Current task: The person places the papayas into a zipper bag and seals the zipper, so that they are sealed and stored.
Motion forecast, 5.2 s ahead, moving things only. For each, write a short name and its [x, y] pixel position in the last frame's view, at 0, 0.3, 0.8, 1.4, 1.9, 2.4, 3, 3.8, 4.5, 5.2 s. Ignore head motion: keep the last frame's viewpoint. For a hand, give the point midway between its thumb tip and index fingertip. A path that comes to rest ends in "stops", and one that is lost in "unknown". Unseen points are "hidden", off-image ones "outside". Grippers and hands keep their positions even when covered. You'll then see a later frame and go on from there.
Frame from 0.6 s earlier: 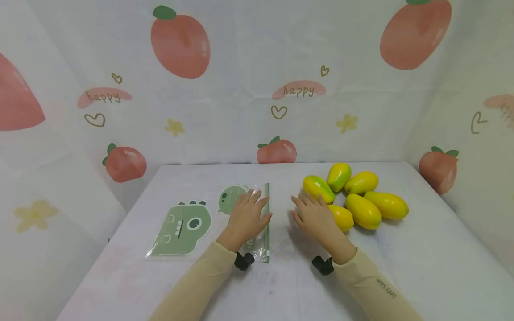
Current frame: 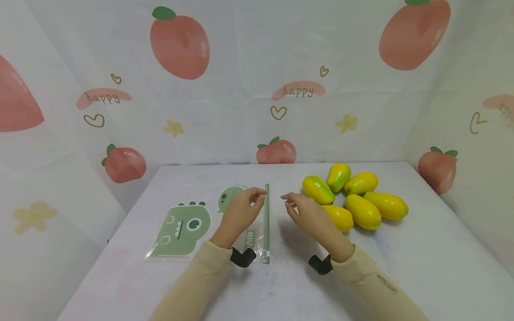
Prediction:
left hand: [263, 197] [262, 196] [261, 208] [263, 214] [265, 216] [265, 216] [265, 216] [264, 212] [266, 203] [254, 190]
right hand: [281, 204] [278, 206] [271, 219] [268, 221] [267, 222] [267, 222] [266, 221] [266, 220] [265, 212] [269, 208]

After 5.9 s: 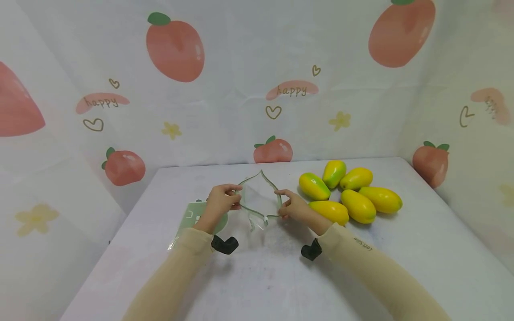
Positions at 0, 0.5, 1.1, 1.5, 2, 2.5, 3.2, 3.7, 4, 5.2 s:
left hand: [238, 195] [251, 194] stops
right hand: [275, 204] [268, 203] [263, 200] [263, 198] [267, 194] [287, 182] [337, 167] [342, 183] [336, 196] [321, 217]

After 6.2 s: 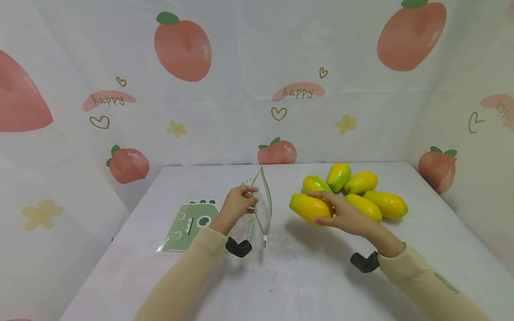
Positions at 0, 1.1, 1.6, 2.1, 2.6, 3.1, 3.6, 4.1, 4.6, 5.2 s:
yellow papaya: [311, 209] [284, 207] [281, 211] [278, 208] [276, 206] [274, 207] [268, 209] [263, 207] stops
right hand: [309, 208] [279, 208] [277, 211] [278, 208] [277, 204] [277, 202] [274, 203] [273, 205] [272, 206] [282, 196]

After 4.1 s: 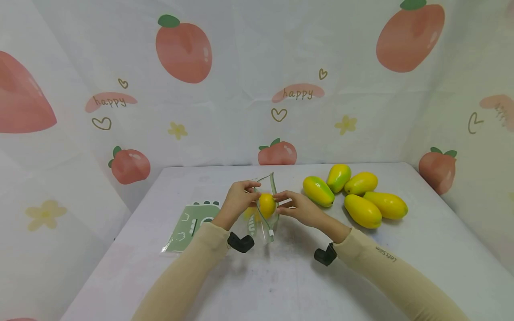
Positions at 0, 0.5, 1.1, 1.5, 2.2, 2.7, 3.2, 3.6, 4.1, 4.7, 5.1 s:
right hand: [273, 206] [272, 206] [282, 197] [299, 186] [315, 178] [316, 179] [316, 178] [315, 182] [313, 187] [310, 192] [307, 192]

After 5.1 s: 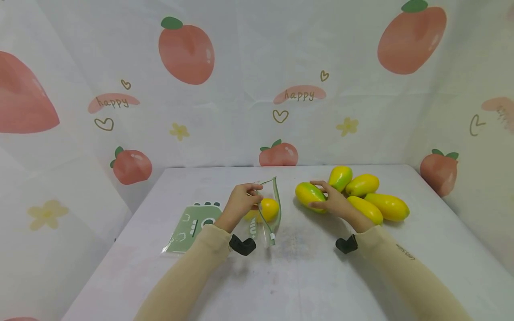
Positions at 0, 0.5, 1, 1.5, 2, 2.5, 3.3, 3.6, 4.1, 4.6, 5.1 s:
yellow papaya with green patch: [311, 197] [311, 188] [303, 188] [291, 202] [282, 210] [277, 214] [269, 215] stops
right hand: [309, 193] [310, 183] [302, 185] [290, 201] [279, 209] [273, 214] [274, 210] [272, 210] [272, 212] [277, 206] [291, 195]

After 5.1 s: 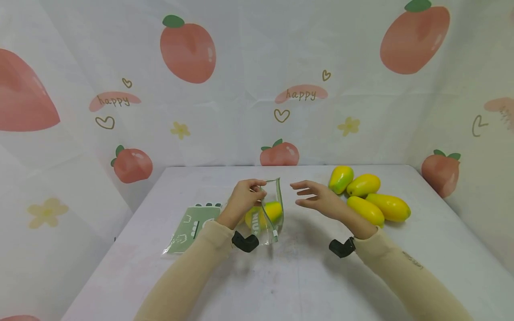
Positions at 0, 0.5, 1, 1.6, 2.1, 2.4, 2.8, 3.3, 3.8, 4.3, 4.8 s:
yellow papaya: [366, 211] [366, 211] [366, 211] [366, 211] [363, 214] [358, 216] [353, 218] [351, 218] [344, 215] [332, 209] [320, 209]
right hand: [292, 195] [322, 182] [349, 182] [368, 196] [366, 205] [358, 210] [351, 214] [348, 215] [342, 211] [331, 209] [318, 209]

